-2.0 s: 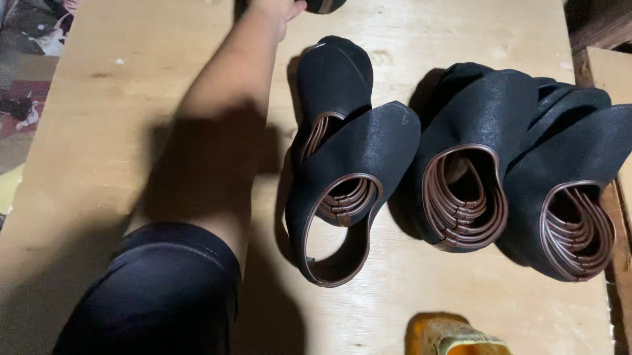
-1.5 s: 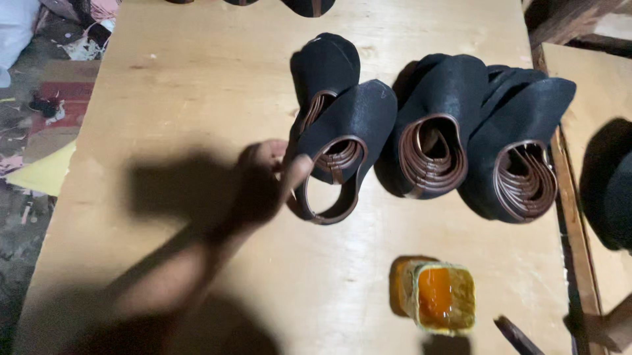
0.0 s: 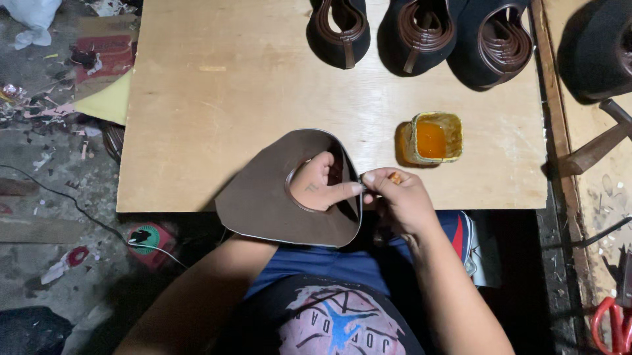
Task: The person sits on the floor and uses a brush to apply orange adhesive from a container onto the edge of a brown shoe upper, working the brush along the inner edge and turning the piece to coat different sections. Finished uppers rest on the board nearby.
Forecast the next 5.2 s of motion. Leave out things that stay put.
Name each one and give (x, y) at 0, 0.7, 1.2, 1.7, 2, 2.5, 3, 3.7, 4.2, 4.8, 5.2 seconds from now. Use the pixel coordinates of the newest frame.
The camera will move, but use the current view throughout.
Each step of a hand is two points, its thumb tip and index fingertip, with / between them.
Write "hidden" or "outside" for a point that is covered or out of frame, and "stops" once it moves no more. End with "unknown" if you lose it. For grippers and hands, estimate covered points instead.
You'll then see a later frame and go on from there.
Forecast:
black shoe upper with brown lining: (286, 189) (319, 166) (365, 190) (326, 150) (312, 158) (304, 175) (311, 160) (309, 163) (292, 160) (298, 158) (301, 162)
orange-handled glue brush: (389, 192) (464, 140) (487, 156) (434, 178) (404, 172) (390, 187) (454, 144) (390, 167) (385, 170) (372, 171) (377, 168)
left hand: (355, 189)/(348, 173) (349, 160)/(352, 140) (364, 156)/(375, 136) (360, 160)/(370, 146) (356, 168)/(373, 159) (347, 173)/(362, 158) (351, 168)/(368, 158) (349, 171)/(363, 159) (335, 165)/(349, 157) (323, 150)/(319, 134) (342, 145)/(344, 149)
right hand: (374, 175)/(368, 180) (456, 145)/(462, 138) (476, 158)/(486, 151) (441, 184)/(441, 172) (404, 179)/(405, 168) (390, 190)/(389, 184) (449, 141)/(454, 138) (391, 171)/(392, 160) (388, 177)/(388, 167) (368, 179)/(372, 166) (370, 178)/(375, 163)

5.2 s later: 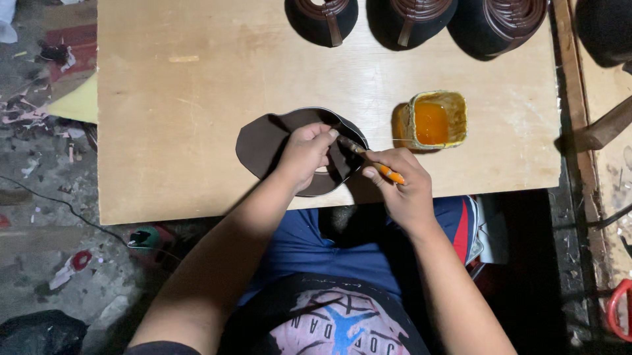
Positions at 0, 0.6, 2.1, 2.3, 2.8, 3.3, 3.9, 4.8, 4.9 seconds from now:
black shoe upper with brown lining: (294, 149) (294, 148) (296, 141) (306, 155) (303, 147) (306, 149) (311, 117) (315, 118) (309, 115)
orange-handled glue brush: (371, 160) (364, 167) (446, 147) (470, 165) (368, 147) (395, 155) (388, 164) (372, 112) (362, 105)
left hand: (334, 132)/(335, 137) (326, 131)/(327, 134) (335, 117)/(335, 120) (351, 142)/(354, 147) (349, 143)/(358, 130) (350, 149)/(352, 122) (339, 133)/(370, 115) (329, 132)/(321, 114) (320, 126)/(312, 107)
right hand: (365, 172)/(370, 155) (359, 174)/(363, 158) (443, 159)/(452, 142) (476, 168)/(476, 158) (366, 157)/(370, 141) (394, 159)/(399, 150) (389, 169)/(392, 160) (354, 111)/(368, 101) (347, 109)/(365, 106)

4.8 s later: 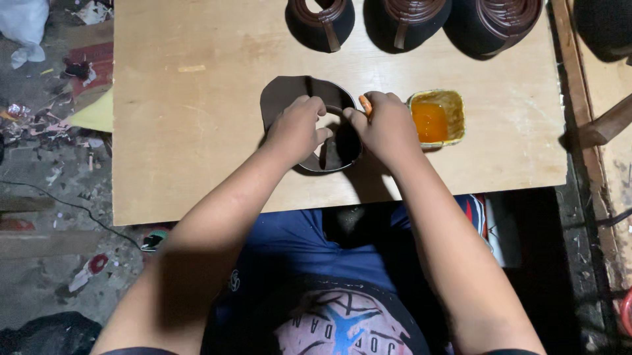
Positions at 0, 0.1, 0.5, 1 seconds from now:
black shoe upper with brown lining: (314, 120) (309, 118) (320, 120) (327, 125)
orange-handled glue brush: (369, 112) (360, 107) (388, 136) (404, 153)
left hand: (328, 134)/(320, 116) (320, 128)/(311, 110) (297, 136)/(304, 133) (305, 134)/(317, 139)
right hand: (351, 112)/(366, 102) (345, 111)/(363, 107) (367, 130)/(371, 133) (407, 149)/(397, 147)

